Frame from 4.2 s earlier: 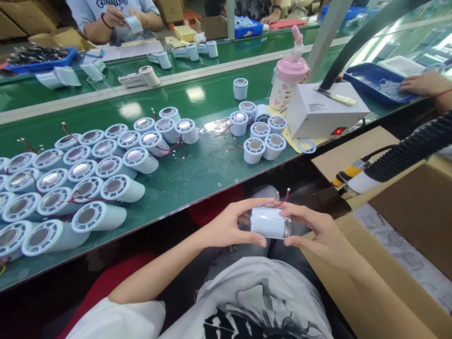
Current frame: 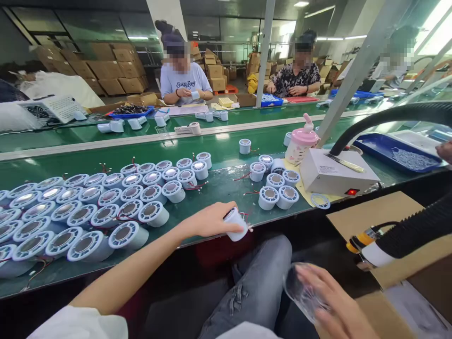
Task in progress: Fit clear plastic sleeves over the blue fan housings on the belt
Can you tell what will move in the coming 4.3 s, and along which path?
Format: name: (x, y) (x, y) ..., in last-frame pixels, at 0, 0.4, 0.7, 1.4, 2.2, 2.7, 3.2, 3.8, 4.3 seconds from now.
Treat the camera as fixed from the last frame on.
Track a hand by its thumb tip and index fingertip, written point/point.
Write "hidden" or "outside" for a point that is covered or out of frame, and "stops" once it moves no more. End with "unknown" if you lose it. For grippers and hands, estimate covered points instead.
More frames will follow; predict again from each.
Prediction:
blue fan housing: (235, 224) (265, 268) (267, 271) (276, 258) (281, 267) (283, 275) (285, 277) (286, 280) (287, 282)
clear plastic sleeve: (305, 290) (294, 262) (291, 261) (285, 264) (290, 273) (294, 280) (295, 280) (297, 285) (298, 287)
left hand: (243, 227)/(238, 221) (266, 228)/(273, 269) (264, 222)/(274, 269) (286, 289)/(286, 252) (282, 294)/(288, 253) (281, 312)/(294, 258) (278, 315)/(295, 261) (276, 321)/(297, 267) (279, 319)/(298, 270)
right hand: (309, 302)/(291, 274) (292, 280)/(275, 254) (292, 283)/(273, 258) (283, 278)/(286, 284) (296, 293)/(292, 273) (300, 304)/(295, 272) (303, 296)/(297, 269) (307, 272)/(296, 279) (302, 264)/(289, 302)

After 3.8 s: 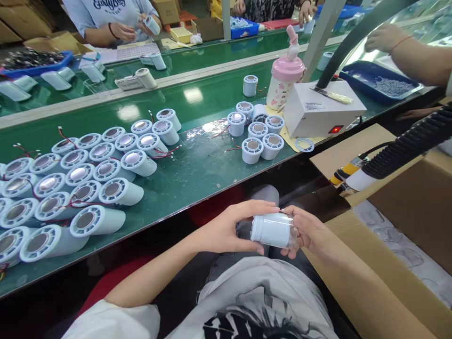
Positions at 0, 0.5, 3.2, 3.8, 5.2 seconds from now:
blue fan housing: (271, 230) (272, 230) (255, 78) stops
clear plastic sleeve: (283, 232) (284, 232) (255, 81) stops
blue fan housing: (251, 150) (251, 150) (251, 207) (264, 210) (276, 219)
clear plastic sleeve: hidden hidden (316, 223) (278, 211) (288, 221)
left hand: (265, 259)/(281, 212) (267, 258)/(282, 214) (257, 184)/(260, 197) (273, 233)/(275, 200) (273, 248)/(284, 200)
right hand: (290, 214)/(280, 221) (285, 208)/(275, 241) (307, 235)/(295, 209) (281, 206)/(285, 220) (293, 218)/(285, 208)

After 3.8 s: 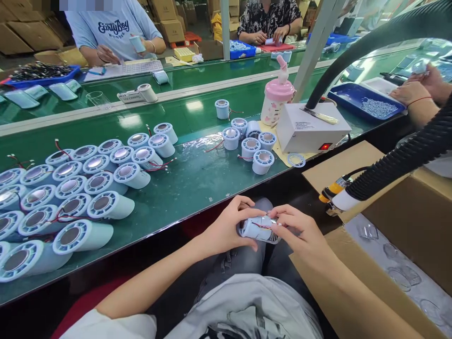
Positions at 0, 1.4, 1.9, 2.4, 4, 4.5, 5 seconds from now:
blue fan housing: (256, 228) (266, 240) (268, 244) (270, 243) (219, 90) (216, 103) (216, 103)
clear plastic sleeve: (268, 231) (277, 242) (279, 246) (282, 245) (221, 94) (216, 107) (216, 107)
blue fan housing: (231, 138) (231, 138) (231, 138) (231, 138) (231, 138) (225, 135) (241, 220)
left hand: (263, 253)/(266, 217) (262, 270)/(275, 220) (263, 275)/(276, 224) (268, 269)/(275, 224) (237, 60)/(236, 70) (229, 128)/(224, 126) (246, 201)/(253, 212)
right hand: (272, 224)/(276, 240) (283, 238)/(277, 226) (284, 225)/(275, 240) (288, 221)/(268, 252) unknown

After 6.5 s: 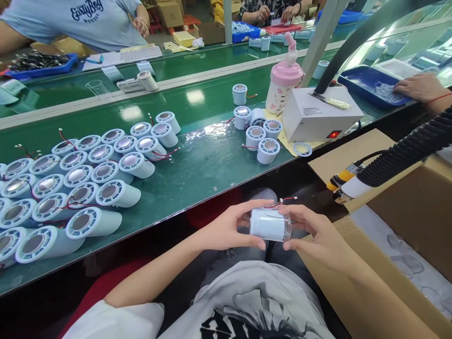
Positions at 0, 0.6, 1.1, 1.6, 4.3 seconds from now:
blue fan housing: (268, 224) (269, 229) (272, 230) (268, 226) (230, 76)
clear plastic sleeve: (280, 227) (281, 231) (284, 232) (281, 228) (230, 81)
blue fan housing: (165, 135) (165, 135) (165, 135) (165, 135) (222, 174)
left hand: (269, 251)/(275, 203) (269, 256)/(278, 208) (268, 257)/(280, 209) (269, 248)/(275, 210) (226, 168)/(224, 164)
right hand: (281, 243)/(276, 214) (286, 233)/(280, 215) (290, 213)/(281, 229) (292, 227)/(275, 219) (300, 242)/(290, 219)

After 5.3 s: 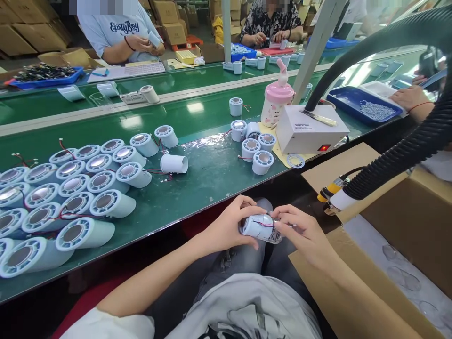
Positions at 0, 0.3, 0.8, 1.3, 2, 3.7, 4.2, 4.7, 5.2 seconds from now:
blue fan housing: (257, 227) (262, 225) (268, 236) (272, 240) (273, 242) (225, 106) stops
clear plastic sleeve: (270, 230) (272, 227) (280, 238) (283, 242) (285, 244) (229, 108) stops
blue fan housing: (174, 164) (174, 164) (174, 164) (174, 164) (174, 164) (174, 164) (174, 165) (254, 225) (270, 239)
clear plastic sleeve: hidden hidden hidden hidden hidden hidden hidden (330, 261) (295, 241)
left hand: (265, 253)/(269, 217) (267, 246)/(266, 210) (265, 266)/(277, 215) (267, 270)/(280, 218) (269, 270)/(281, 225) unknown
right hand: (275, 223)/(277, 238) (276, 240)/(272, 226) (282, 253)/(278, 224) (287, 239)/(280, 226) (286, 217)/(276, 256) unknown

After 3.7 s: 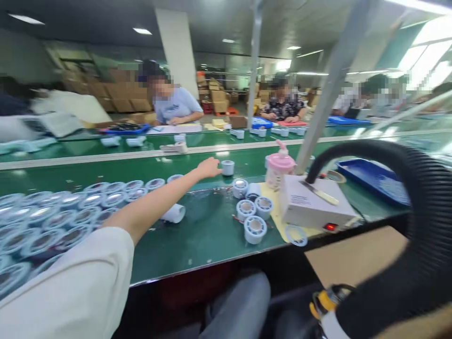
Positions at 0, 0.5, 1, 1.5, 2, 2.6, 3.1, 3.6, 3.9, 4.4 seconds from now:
blue fan housing: (174, 214) (172, 218) (225, 334) outside outside outside outside outside outside outside

